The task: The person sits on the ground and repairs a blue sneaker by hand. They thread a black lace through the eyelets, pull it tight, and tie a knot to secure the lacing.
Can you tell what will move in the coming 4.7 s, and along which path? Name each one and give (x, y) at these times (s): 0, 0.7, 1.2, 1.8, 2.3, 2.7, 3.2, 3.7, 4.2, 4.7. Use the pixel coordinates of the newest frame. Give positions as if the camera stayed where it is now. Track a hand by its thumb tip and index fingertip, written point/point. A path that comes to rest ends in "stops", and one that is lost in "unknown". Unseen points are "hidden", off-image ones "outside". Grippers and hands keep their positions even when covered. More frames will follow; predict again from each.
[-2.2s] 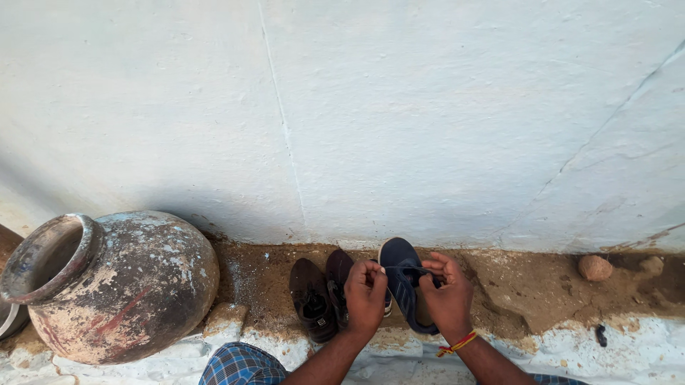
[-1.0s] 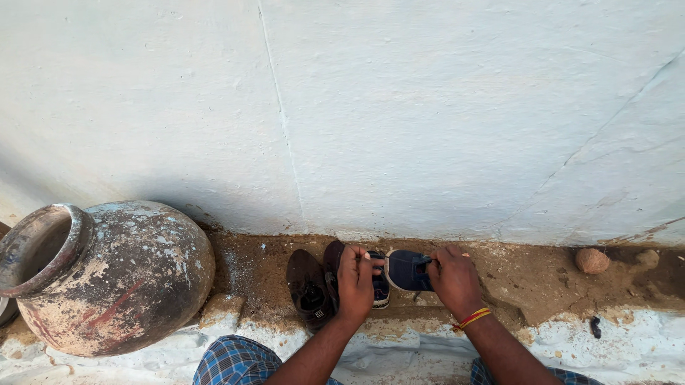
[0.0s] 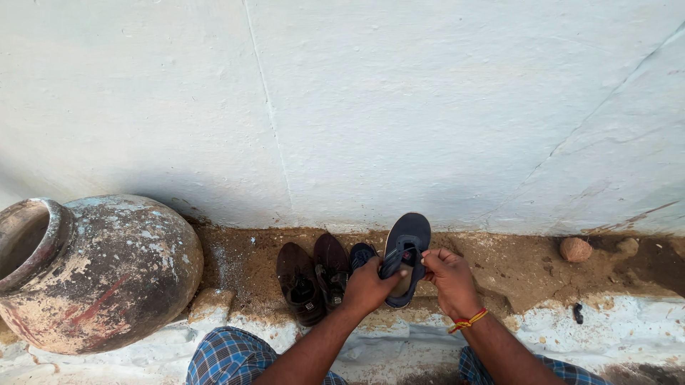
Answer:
navy blue sneaker: (405, 259) (396, 251) (348, 227) (382, 252) (412, 256) (437, 244) (430, 249) (406, 281) stops
black shoelace: (420, 260) (416, 267) (434, 217) (417, 252) (393, 275) (389, 244) (376, 242) (378, 267) (383, 266) (429, 299)
left hand: (400, 274)/(384, 267) (376, 259)/(375, 263) (338, 240)/(337, 245) (370, 262)/(364, 264) (412, 288)/(391, 279) (365, 250)/(363, 261) (344, 234)/(348, 243) (350, 252)/(349, 253) (369, 257)/(375, 249) (388, 247)/(392, 237)
right hand: (427, 255)/(423, 257) (417, 265)/(414, 268) (514, 229)/(511, 232) (439, 249)/(435, 252) (426, 259)/(431, 259) (450, 241)/(453, 244) (444, 244)/(447, 250) (410, 276)/(418, 285) (405, 261)/(410, 256) (415, 250)/(412, 254)

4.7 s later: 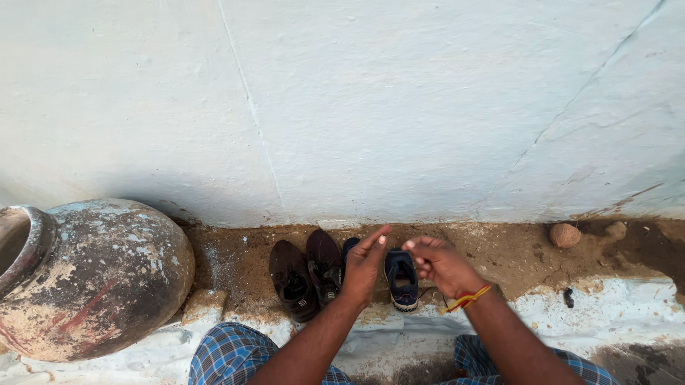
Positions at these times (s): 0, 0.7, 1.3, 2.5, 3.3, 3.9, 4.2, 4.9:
navy blue sneaker: (401, 280) (399, 277) (422, 267) (399, 302) (403, 316) (400, 313) (401, 316) (401, 319)
black shoelace: (425, 291) (446, 258) (461, 293) (419, 363) (412, 362) (420, 349) (423, 357) (417, 360)
left hand: (382, 240)/(386, 230) (402, 279)/(384, 281) (404, 265)/(411, 262) (371, 293)/(377, 280) (384, 291)/(386, 285) (377, 286)/(377, 285) (379, 288)/(377, 286) (384, 293)/(383, 292)
right hand: (409, 242)/(406, 246) (476, 226)/(465, 224) (447, 241)/(445, 243) (400, 292)/(398, 289) (401, 289)/(399, 287) (404, 294)/(402, 287) (401, 298)/(402, 297) (399, 293)/(398, 291)

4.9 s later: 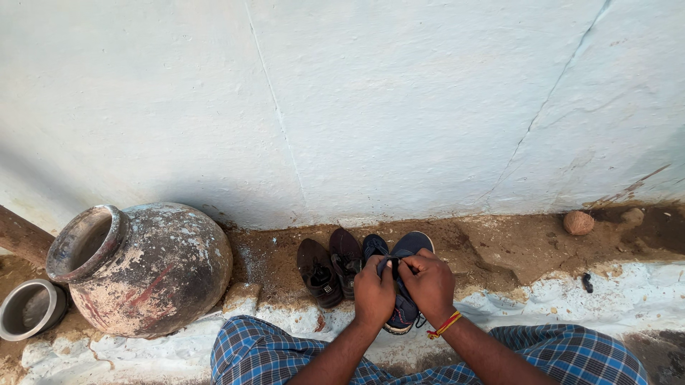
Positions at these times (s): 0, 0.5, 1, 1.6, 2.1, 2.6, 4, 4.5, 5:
navy blue sneaker: (404, 282) (406, 262) (411, 260) (398, 255) (384, 259) (374, 252) (435, 227) (422, 227) (405, 236)
black shoelace: (420, 320) (411, 327) (419, 318) (408, 317) (404, 323) (395, 306) (336, 229) (397, 250) (401, 274)
left hand: (389, 262)/(389, 263) (403, 278)/(396, 251) (397, 259)/(397, 249) (383, 255)/(387, 254) (367, 255)/(372, 257) (350, 248)/(356, 251) (246, 240)/(248, 240) (347, 249)/(349, 244) (378, 248)/(379, 257)
right hand: (402, 263)/(402, 262) (411, 259)/(403, 254) (408, 259)/(406, 254) (392, 269)/(391, 260) (388, 275)/(383, 258) (389, 289)/(413, 278) (458, 252)/(479, 247) (447, 254)/(456, 247) (431, 263)/(436, 255)

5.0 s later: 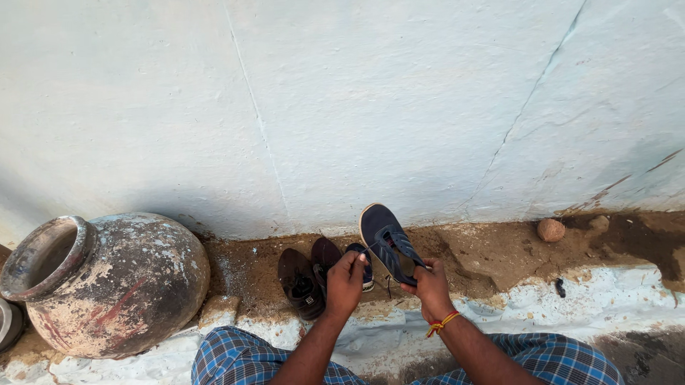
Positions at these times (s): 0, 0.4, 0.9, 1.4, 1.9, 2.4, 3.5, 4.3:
navy blue sneaker: (390, 244) (398, 245) (391, 263) (387, 275) stops
black shoelace: (386, 282) (387, 289) (366, 304) (406, 274) (412, 271) (422, 238) (380, 226) (383, 225)
left hand: (363, 256)/(364, 266) (354, 257)/(356, 268) (354, 266)/(351, 272) (350, 269)/(350, 270) (344, 263)/(343, 264) (336, 238)/(336, 236) (374, 229)/(377, 225) (379, 227)/(382, 217)
right hand: (415, 269)/(420, 261) (418, 273)/(416, 269) (403, 278)/(403, 283) (416, 280)/(432, 277) (425, 257)/(424, 262) (452, 215)/(447, 214) (379, 229)/(375, 220) (381, 231)/(377, 228)

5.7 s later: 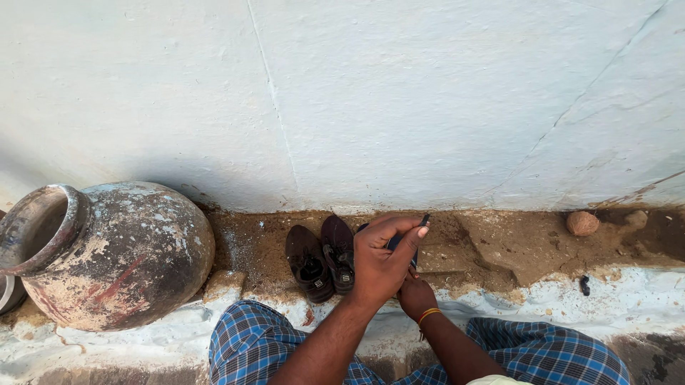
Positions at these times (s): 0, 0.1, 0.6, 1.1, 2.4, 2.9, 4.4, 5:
navy blue sneaker: (407, 257) (407, 258) (397, 269) (397, 269) (414, 248) (436, 238) (405, 263) (409, 264)
black shoelace: (420, 231) (422, 231) (418, 223) (421, 247) (455, 276) (457, 253) (400, 248) (407, 249)
left hand: (422, 232)/(422, 227) (423, 232)/(423, 227) (419, 229)/(419, 222) (391, 218)/(392, 216) (409, 270)/(397, 266) (434, 282)/(411, 253) (374, 269)/(391, 264) (382, 269)/(391, 253)
right hand: (398, 289)/(400, 280) (398, 292)/(400, 286) (416, 247)/(412, 225) (444, 230)/(429, 225) (466, 232)/(456, 229) (443, 243)/(439, 234) (409, 256)/(411, 250) (413, 254)/(411, 249)

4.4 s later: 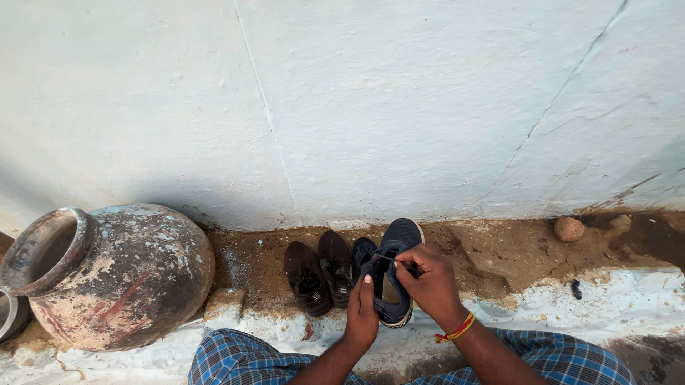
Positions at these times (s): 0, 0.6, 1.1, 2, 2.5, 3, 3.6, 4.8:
navy blue sneaker: (395, 272) (398, 273) (399, 276) (400, 276) (399, 278) (399, 271) (397, 265) (375, 256)
black shoelace: (387, 258) (395, 259) (396, 265) (396, 265) (396, 266) (397, 260) (396, 254) (365, 247)
left hand: (366, 279)/(383, 274) (373, 279)/(382, 263) (372, 282)/(384, 266) (373, 285)/(385, 273) (374, 284)/(384, 269) (385, 286)/(379, 259) (405, 296)/(378, 257) (360, 256)/(363, 258)
right hand: (396, 264)/(398, 259) (401, 263)/(399, 258) (399, 272)/(402, 272) (398, 273)/(404, 275) (398, 273)/(405, 276) (403, 265)/(404, 262) (400, 269)/(397, 263) (375, 300)/(408, 261)

